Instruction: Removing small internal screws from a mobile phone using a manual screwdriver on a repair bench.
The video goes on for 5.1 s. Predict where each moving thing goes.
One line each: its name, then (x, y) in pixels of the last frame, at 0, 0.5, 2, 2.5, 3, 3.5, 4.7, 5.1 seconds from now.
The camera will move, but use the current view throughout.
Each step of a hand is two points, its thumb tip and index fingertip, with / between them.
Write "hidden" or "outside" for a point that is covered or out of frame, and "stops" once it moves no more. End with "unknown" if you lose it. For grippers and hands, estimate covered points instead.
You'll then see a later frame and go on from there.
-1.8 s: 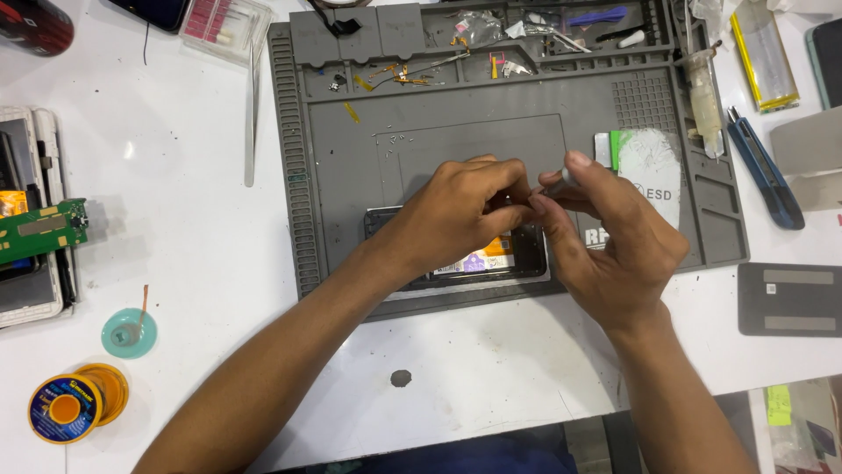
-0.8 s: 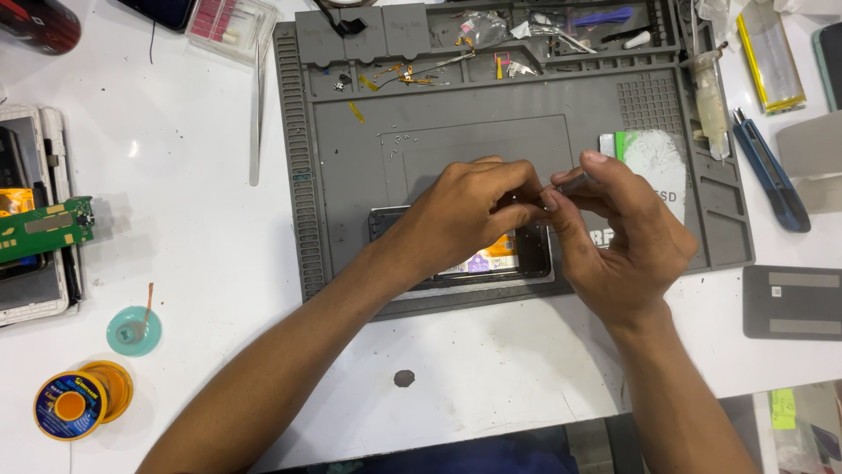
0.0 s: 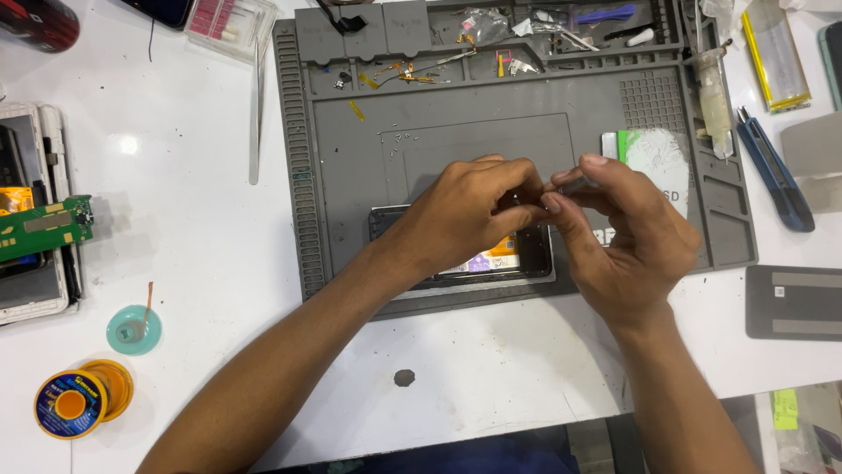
slim gray precision screwdriver: (560, 187) (559, 199) (556, 196) (559, 189) (604, 204) (584, 217) (592, 221) (584, 213)
left hand: (549, 218)/(540, 207) (560, 219)/(552, 210) (549, 211)/(553, 202) (519, 221)/(507, 218) (503, 196)/(505, 197) (404, 140)/(399, 138) (586, 231)/(589, 216) (577, 230)/(596, 212)
right hand: (555, 194)/(591, 168) (558, 199)/(577, 189) (564, 197)/(566, 176) (547, 199)/(589, 149) (590, 217)/(655, 161) (563, 221)/(608, 195) (599, 204)/(628, 192) (597, 218)/(609, 195)

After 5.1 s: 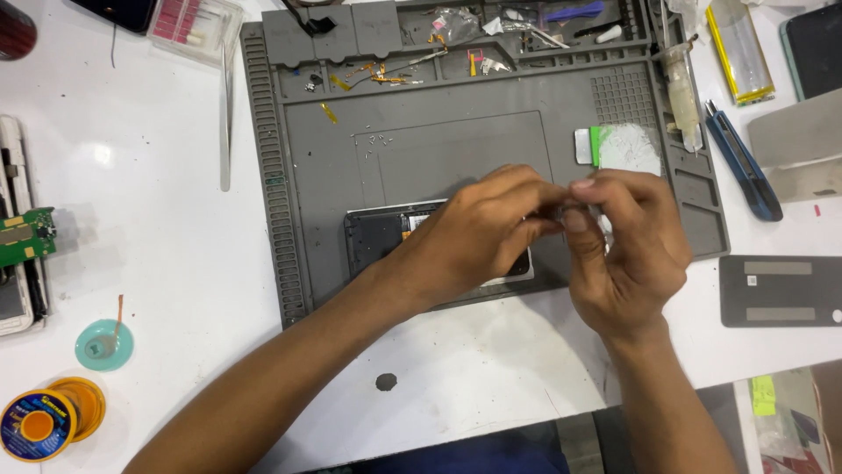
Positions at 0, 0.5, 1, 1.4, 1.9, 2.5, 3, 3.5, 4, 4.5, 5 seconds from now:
slim gray precision screwdriver: (558, 211) (550, 214) (553, 213) (566, 206) (573, 217) (570, 211) (550, 227) (542, 224) (539, 225) (531, 226) (551, 233)
left hand: (553, 228)/(570, 210) (553, 233)/(537, 224) (557, 234)/(547, 207) (512, 228)/(504, 228) (429, 153)/(434, 156) (375, 133)/(387, 128) (525, 248)/(560, 201) (544, 243)/(526, 230) (535, 238)/(521, 244) (531, 235)/(513, 223) (503, 237)/(495, 235)
right hand: (570, 215)/(581, 192) (560, 212)/(575, 193) (558, 208)/(583, 181) (558, 213)/(599, 167) (559, 224)/(615, 178) (556, 213)/(604, 172) (545, 232)/(568, 217) (550, 227)/(559, 215) (550, 218)/(551, 205) (525, 229)/(551, 205) (541, 248)/(582, 205)

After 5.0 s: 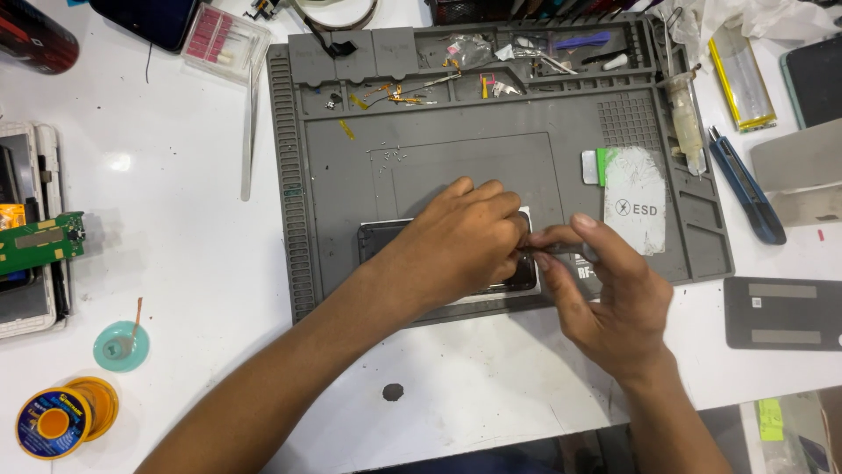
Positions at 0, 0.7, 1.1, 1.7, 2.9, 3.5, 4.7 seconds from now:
slim gray precision screwdriver: (558, 248) (594, 250) (570, 260) (551, 256) (561, 252) (603, 287) (577, 294)
left hand: (510, 251)/(503, 248) (402, 155)/(414, 155) (421, 171)/(446, 162) (560, 263)/(543, 254) (554, 274)/(548, 246) (517, 258)/(507, 263) (571, 300)/(584, 292)
right hand: (548, 262)/(588, 222) (574, 255)/(635, 218) (546, 262)/(595, 241) (571, 253)/(580, 236) (573, 252)/(594, 226) (587, 287)/(657, 255) (569, 285)/(590, 281)

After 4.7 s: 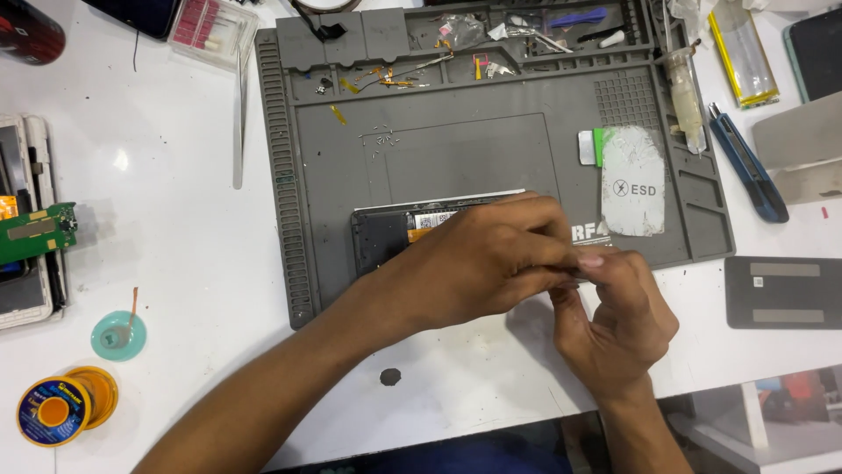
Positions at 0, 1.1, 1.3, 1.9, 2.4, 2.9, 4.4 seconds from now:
slim gray precision screwdriver: (574, 273) (576, 274) (575, 266) (564, 272) (561, 265) (567, 263) (541, 286)
left hand: (567, 278)/(580, 269) (570, 277)/(549, 270) (587, 268)/(550, 256) (581, 283)/(600, 273) (607, 265)/(562, 247) (522, 276)/(515, 275) (504, 239)/(522, 209)
right hand: (566, 265)/(586, 259) (557, 279)/(577, 248) (580, 266)/(597, 259) (558, 281)/(595, 270) (552, 282)/(574, 259) (561, 271)/(606, 254) (541, 290)/(546, 299)

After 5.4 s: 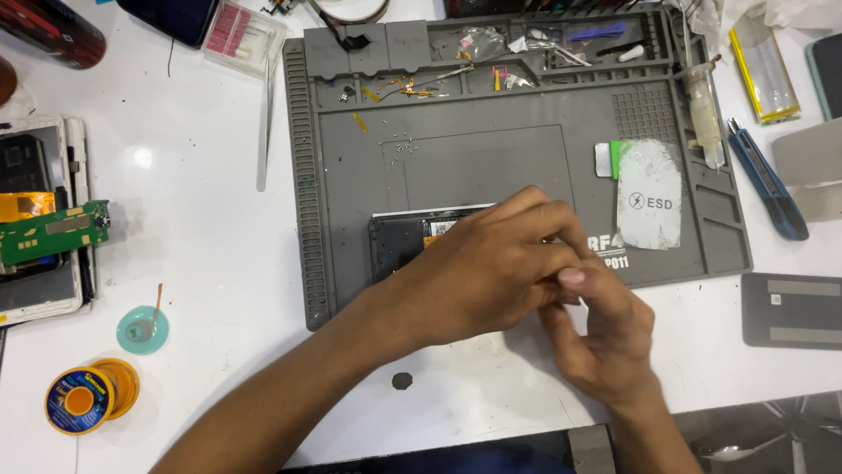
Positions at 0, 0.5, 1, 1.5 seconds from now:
slim gray precision screwdriver: (558, 282) (552, 281) (563, 284) (722, 264)
left hand: (567, 281)/(553, 284) (579, 287)/(558, 265) (519, 288)/(507, 284) (519, 280)/(510, 282)
right hand: (547, 296)/(574, 277) (562, 284)/(572, 271) (556, 292)/(597, 280) (704, 254)/outside

